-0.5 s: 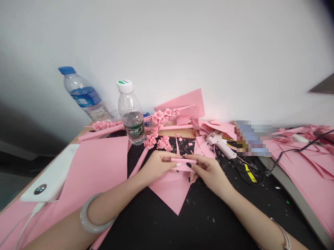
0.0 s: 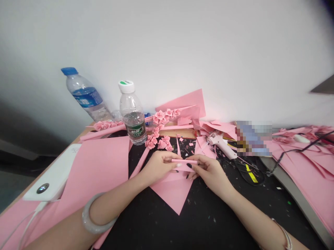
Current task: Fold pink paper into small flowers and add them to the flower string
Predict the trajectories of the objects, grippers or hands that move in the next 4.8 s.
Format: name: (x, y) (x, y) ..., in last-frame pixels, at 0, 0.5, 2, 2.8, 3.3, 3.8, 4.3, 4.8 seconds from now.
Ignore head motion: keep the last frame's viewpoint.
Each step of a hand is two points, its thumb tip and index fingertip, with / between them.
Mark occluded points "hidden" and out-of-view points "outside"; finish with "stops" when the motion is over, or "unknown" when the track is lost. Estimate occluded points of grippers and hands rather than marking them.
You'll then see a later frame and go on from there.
left hand: (179, 166)/(183, 160) (182, 172)/(187, 164) (181, 165)/(184, 162) (181, 164)/(178, 167) (178, 160)/(175, 165) (187, 177)/(189, 158) (188, 176)/(185, 155) (183, 162)/(184, 156)
right hand: (191, 165)/(186, 161) (192, 168)/(190, 174) (193, 163)/(192, 168) (193, 165)/(190, 170) (194, 164)/(191, 168) (192, 161)/(190, 161) (189, 168)/(187, 156) (189, 167)/(184, 155)

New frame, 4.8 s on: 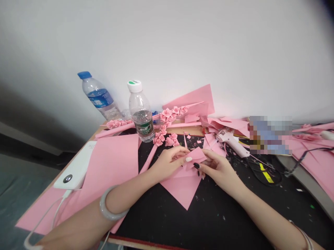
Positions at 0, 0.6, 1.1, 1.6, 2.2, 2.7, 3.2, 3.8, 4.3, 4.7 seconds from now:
small pink paper square: (194, 158) (193, 160) (192, 163) (194, 165) (193, 163) (193, 162) (192, 161) (192, 162) stops
left hand: (191, 159)/(192, 154) (189, 159)/(190, 161) (190, 160)/(187, 156) (188, 160)/(189, 155) (191, 161)/(192, 157) (190, 161)/(189, 155) (187, 161)/(190, 155) (188, 162)/(190, 157) (189, 163)/(191, 160) (188, 163)/(191, 162)
right hand: (197, 165)/(192, 152) (197, 162)/(191, 157) (198, 163)/(191, 155) (202, 162)/(195, 154) (198, 163)/(193, 152) (198, 162)/(191, 153) (199, 162)/(193, 154) (198, 163)/(192, 155) (197, 164)/(192, 157) (196, 164)/(193, 161)

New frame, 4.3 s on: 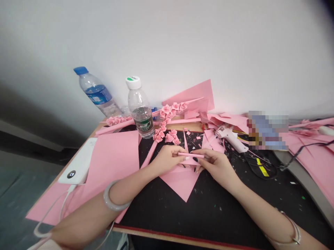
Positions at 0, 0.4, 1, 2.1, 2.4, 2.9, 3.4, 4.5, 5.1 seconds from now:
small pink paper square: (191, 159) (190, 160) (192, 166) (191, 166) (192, 167) (192, 166) (193, 162) (192, 153) (192, 152)
left hand: (188, 159)/(190, 156) (187, 159)/(190, 157) (190, 163)/(191, 162) (191, 158)/(192, 165) (189, 161)/(191, 162) (189, 161)/(189, 163) (189, 157)/(190, 157) (193, 163)/(193, 147) (193, 162)/(194, 147)
right hand: (197, 159)/(191, 152) (196, 159)/(192, 156) (195, 159)/(196, 164) (195, 160)/(197, 165) (194, 161)/(199, 167) (197, 158)/(203, 166) (201, 154)/(205, 162) (197, 159)/(195, 155) (198, 160)/(192, 152)

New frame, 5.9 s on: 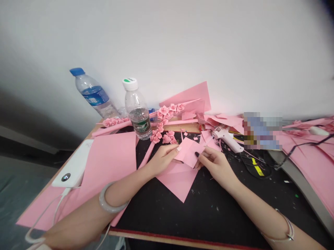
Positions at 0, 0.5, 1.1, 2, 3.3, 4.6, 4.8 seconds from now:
small pink paper square: (189, 152) (190, 154) (190, 157) (187, 166) (191, 157) (188, 158) (189, 160)
left hand: (181, 149)/(182, 157) (184, 154)/(189, 147) (184, 155)/(189, 150) (186, 161)/(189, 163) (189, 164)/(189, 152) (179, 153)/(185, 149) (182, 151)/(188, 154)
right hand: (196, 155)/(196, 158) (197, 154)/(192, 150) (200, 153)/(195, 149) (194, 161)/(192, 166) (198, 153)/(202, 164) (202, 156)/(195, 152) (200, 155)/(194, 154)

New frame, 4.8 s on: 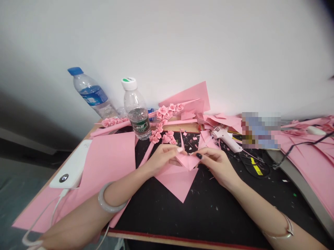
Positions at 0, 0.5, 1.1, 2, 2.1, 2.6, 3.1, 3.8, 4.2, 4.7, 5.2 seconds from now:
small pink paper square: (188, 160) (187, 163) (188, 164) (192, 155) (192, 154) (192, 152) (191, 152) (189, 154) (189, 146) (188, 143) (188, 149)
left hand: (181, 152)/(187, 154) (186, 160)/(189, 159) (186, 158)/(186, 161) (183, 152)/(186, 144) (185, 157)/(186, 146) (183, 151)/(184, 153) (183, 155)/(183, 155) (181, 153)/(181, 152) (175, 148)/(181, 142) (180, 146)/(183, 150) (182, 148)/(181, 160)
right hand: (199, 155)/(193, 154) (194, 160)/(190, 158) (195, 158)/(199, 163) (204, 148)/(202, 148) (204, 147)/(203, 151) (203, 150)/(198, 141) (196, 155)/(191, 145) (201, 153)/(196, 149) (206, 153)/(197, 145) (199, 152)/(193, 152) (198, 155)/(196, 160)

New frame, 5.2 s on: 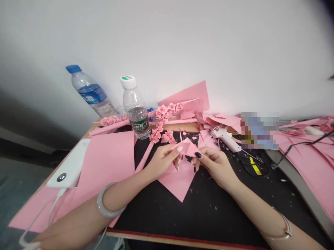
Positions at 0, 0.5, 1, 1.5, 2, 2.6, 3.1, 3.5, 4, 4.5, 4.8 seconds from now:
small pink paper square: (187, 148) (192, 154) (191, 159) (191, 159) (191, 158) (191, 157) (188, 158) (186, 155) (188, 154) (190, 157) (191, 159)
left hand: (181, 147)/(180, 159) (187, 155)/(186, 165) (190, 160)/(193, 170) (190, 161)/(189, 175) (190, 161)/(193, 168) (189, 159)/(196, 165) (191, 160)/(194, 173) (189, 156)/(193, 164) (193, 161)/(194, 159) (193, 164)/(184, 167) (192, 160)/(188, 165)
right hand: (198, 154)/(195, 160) (200, 155)/(198, 168) (196, 159)/(196, 169) (194, 164)/(188, 164) (194, 163)/(192, 167) (193, 165)/(191, 167) (194, 162)/(194, 162) (196, 155)/(197, 159) (197, 153)/(199, 160) (192, 157)/(194, 161) (193, 156)/(198, 162)

